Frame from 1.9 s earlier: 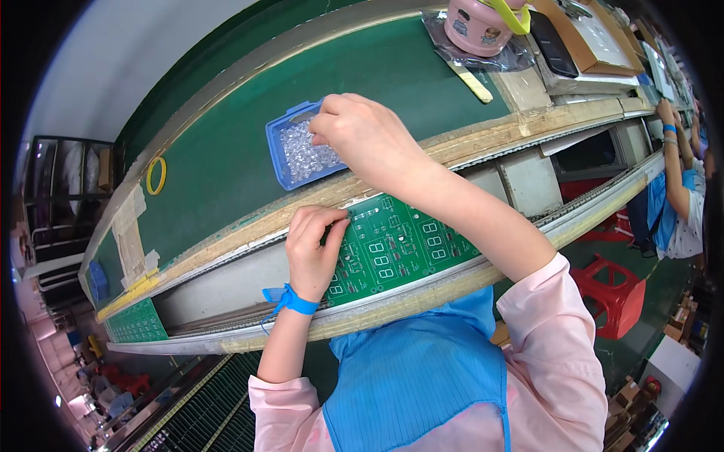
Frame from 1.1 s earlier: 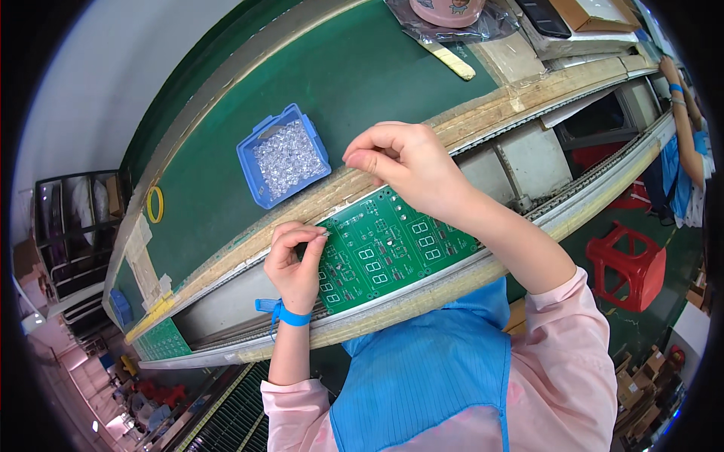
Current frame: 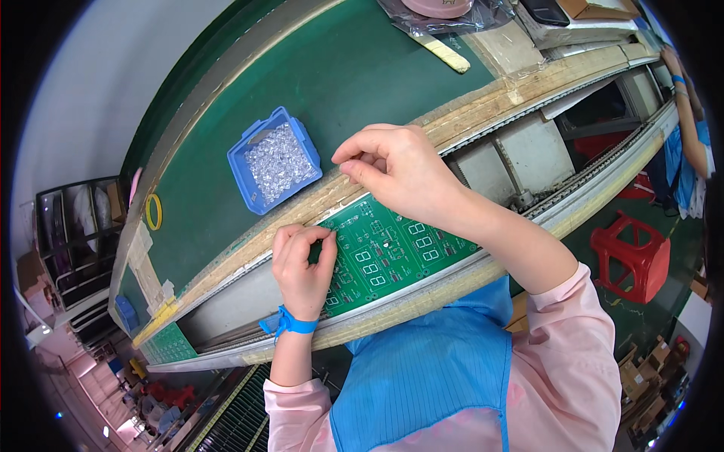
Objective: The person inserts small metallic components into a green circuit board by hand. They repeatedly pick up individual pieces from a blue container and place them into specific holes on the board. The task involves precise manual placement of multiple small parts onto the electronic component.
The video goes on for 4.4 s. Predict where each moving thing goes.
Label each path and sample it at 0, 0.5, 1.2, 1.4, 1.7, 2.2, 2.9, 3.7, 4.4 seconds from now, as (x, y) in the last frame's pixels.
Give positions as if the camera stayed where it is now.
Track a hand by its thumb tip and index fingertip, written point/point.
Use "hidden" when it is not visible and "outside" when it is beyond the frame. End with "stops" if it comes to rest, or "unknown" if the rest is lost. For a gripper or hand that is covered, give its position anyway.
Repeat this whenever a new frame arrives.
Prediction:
small clear LED: (337, 165) (337, 174) (337, 201) (343, 207) (348, 218) (358, 214) (361, 215) (358, 219) hidden
left hand: (329, 236)/(326, 234) (336, 232)/(336, 224) (340, 238)/(342, 229) (340, 238)/(341, 228) (341, 235)/(340, 225) (351, 232)/(346, 221) (353, 236)/(349, 222) (351, 232)/(346, 218) (334, 232)/(332, 225)
right hand: (348, 165)/(340, 161) (342, 172)/(330, 167) (346, 204)/(337, 198) (352, 205)/(346, 202) (360, 214)/(350, 210) (372, 215)/(345, 198) (375, 210)/(347, 195) (371, 221)/(343, 205) (298, 165)/(298, 160)

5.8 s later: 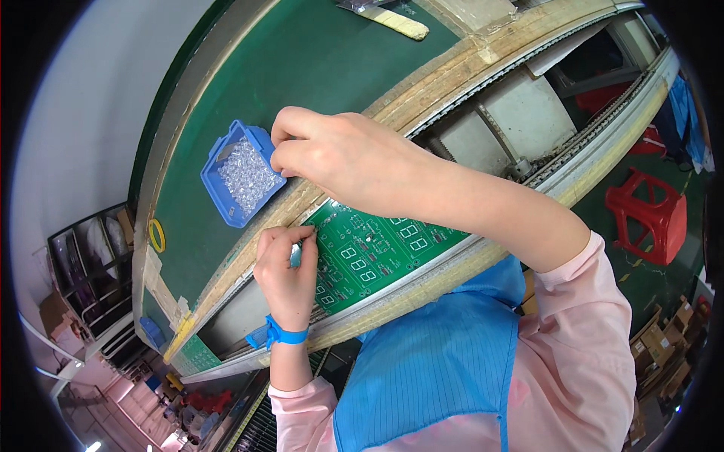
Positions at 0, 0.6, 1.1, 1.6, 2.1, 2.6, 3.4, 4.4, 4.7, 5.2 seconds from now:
small clear LED: hidden hidden hidden (289, 160) (296, 161) (296, 159) (326, 264) (363, 213) (362, 212) (367, 210)
small clear LED: hidden hidden hidden hidden hidden hidden hidden (292, 233) (305, 240) (313, 241)
left hand: (307, 237)/(304, 231) (307, 239)/(304, 234) (309, 238)/(303, 233) (317, 241)/(315, 229) (319, 233)/(314, 227) (325, 229)/(317, 222) (256, 169)/(249, 159) (295, 245)/(284, 236) (304, 252)/(298, 245) (309, 250)/(307, 244)
right hand: (308, 167)/(293, 159) (298, 173)/(302, 167) (300, 172)/(294, 167) (296, 156)/(291, 150) (302, 156)/(297, 150) (302, 156)/(297, 149) (339, 267)/(316, 255) (377, 211)/(365, 211) (378, 211)/(365, 212) (384, 207)/(371, 209)

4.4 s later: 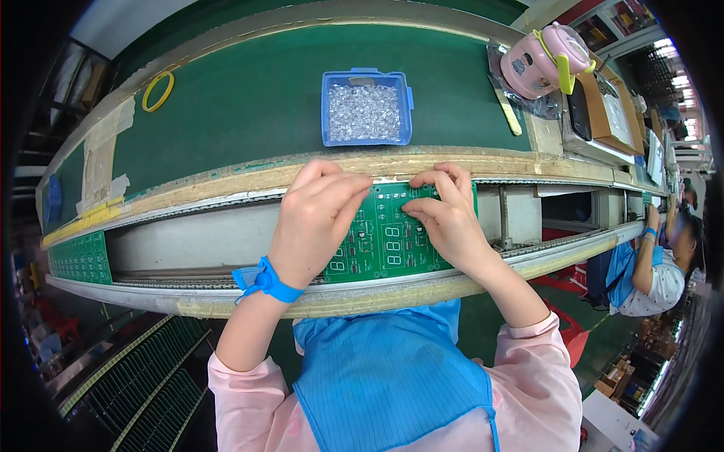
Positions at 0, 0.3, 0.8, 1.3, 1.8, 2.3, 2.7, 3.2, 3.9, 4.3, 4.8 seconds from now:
small clear LED: (372, 184) (369, 198) (367, 204) (366, 205) (362, 205) (380, 197) (374, 196) (368, 195) (372, 196) hidden hidden
left hand: (362, 195)/(365, 181) (356, 208)/(360, 198) (353, 210)/(360, 204) (355, 210)/(360, 202) (353, 210)/(361, 201) (369, 202)/(375, 193) (365, 201)/(375, 187) (356, 203)/(369, 190) (360, 203)/(376, 189) (367, 203)/(377, 181) (353, 123)/(351, 112)
right hand: (413, 216)/(409, 209) (414, 216)/(410, 210) (418, 216)/(413, 211) (421, 219)/(415, 212) (412, 229)/(415, 222) (417, 223)/(412, 212) (437, 212)/(438, 199) (446, 211)/(449, 199) (446, 212)/(452, 195) (443, 210)/(446, 193) (418, 215)/(415, 203)

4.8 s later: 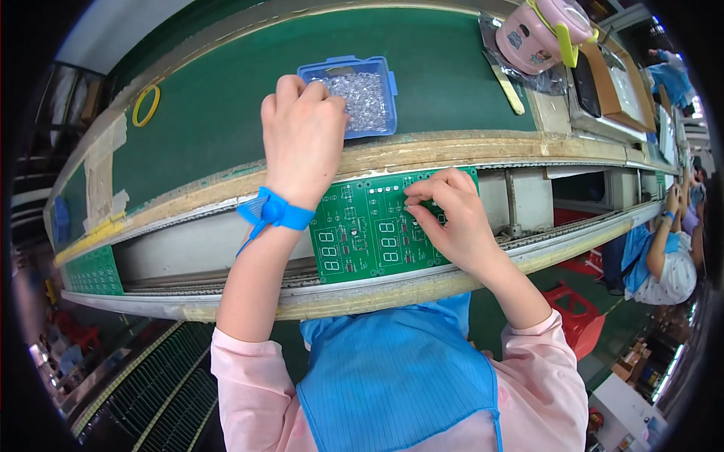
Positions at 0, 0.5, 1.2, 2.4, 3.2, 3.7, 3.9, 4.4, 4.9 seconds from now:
left hand: (338, 115)/(336, 105) (344, 105)/(344, 94) (338, 185)/(342, 172) (347, 219)/(355, 205) (343, 213)/(350, 204) (344, 212)/(348, 204) (343, 211)/(348, 205) (349, 206)/(350, 196) (350, 207)/(351, 197)
right hand: (415, 208)/(410, 195) (414, 207)/(410, 194) (421, 206)/(424, 198) (417, 210)/(416, 205) (416, 219)/(416, 213) (380, 115)/(380, 106) (363, 115)/(362, 110) (355, 109)/(354, 102) (408, 137)/(413, 132)

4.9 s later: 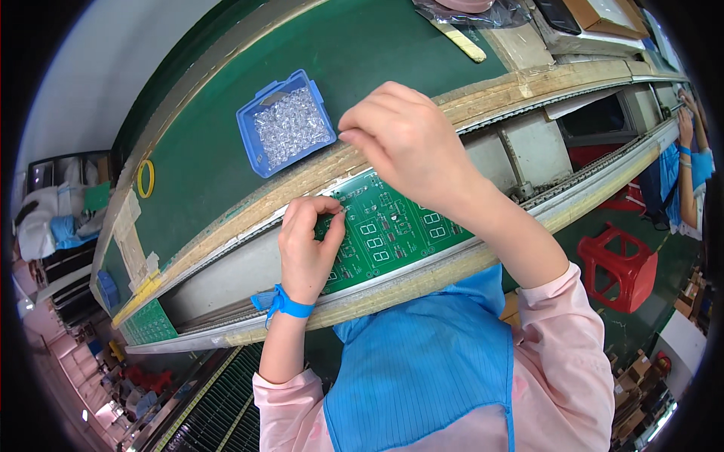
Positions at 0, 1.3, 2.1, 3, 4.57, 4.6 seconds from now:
small clear LED: (339, 134) (361, 176) (359, 215) (378, 202) hidden hidden
left hand: (337, 216)/(332, 207) (282, 148)/(277, 135) (282, 134)/(280, 123) (338, 223)/(336, 215) (342, 228)/(340, 224) (343, 228)/(341, 224)
right hand: (350, 138)/(354, 131) (365, 174)/(353, 166) (376, 216)/(363, 211) (390, 205)/(365, 189) (386, 212)/(362, 192) (389, 210)/(368, 189)

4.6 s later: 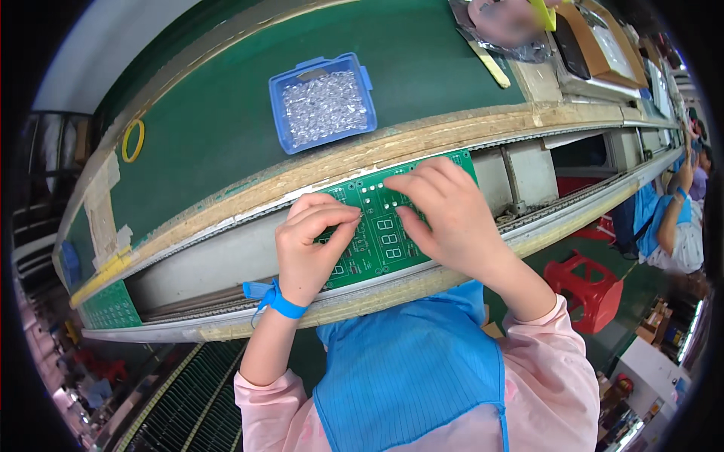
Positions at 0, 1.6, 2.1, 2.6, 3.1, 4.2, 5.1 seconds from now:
green circuit board: (390, 220) (390, 220) (390, 220) (390, 220) (399, 210) (628, 162) (651, 193)
right hand: (408, 208)/(395, 183) (460, 214)/(468, 194) (459, 216)/(468, 195) (458, 213)/(467, 195) (345, 303)/(333, 271) (573, 154)/(590, 146) (351, 293)/(350, 256)

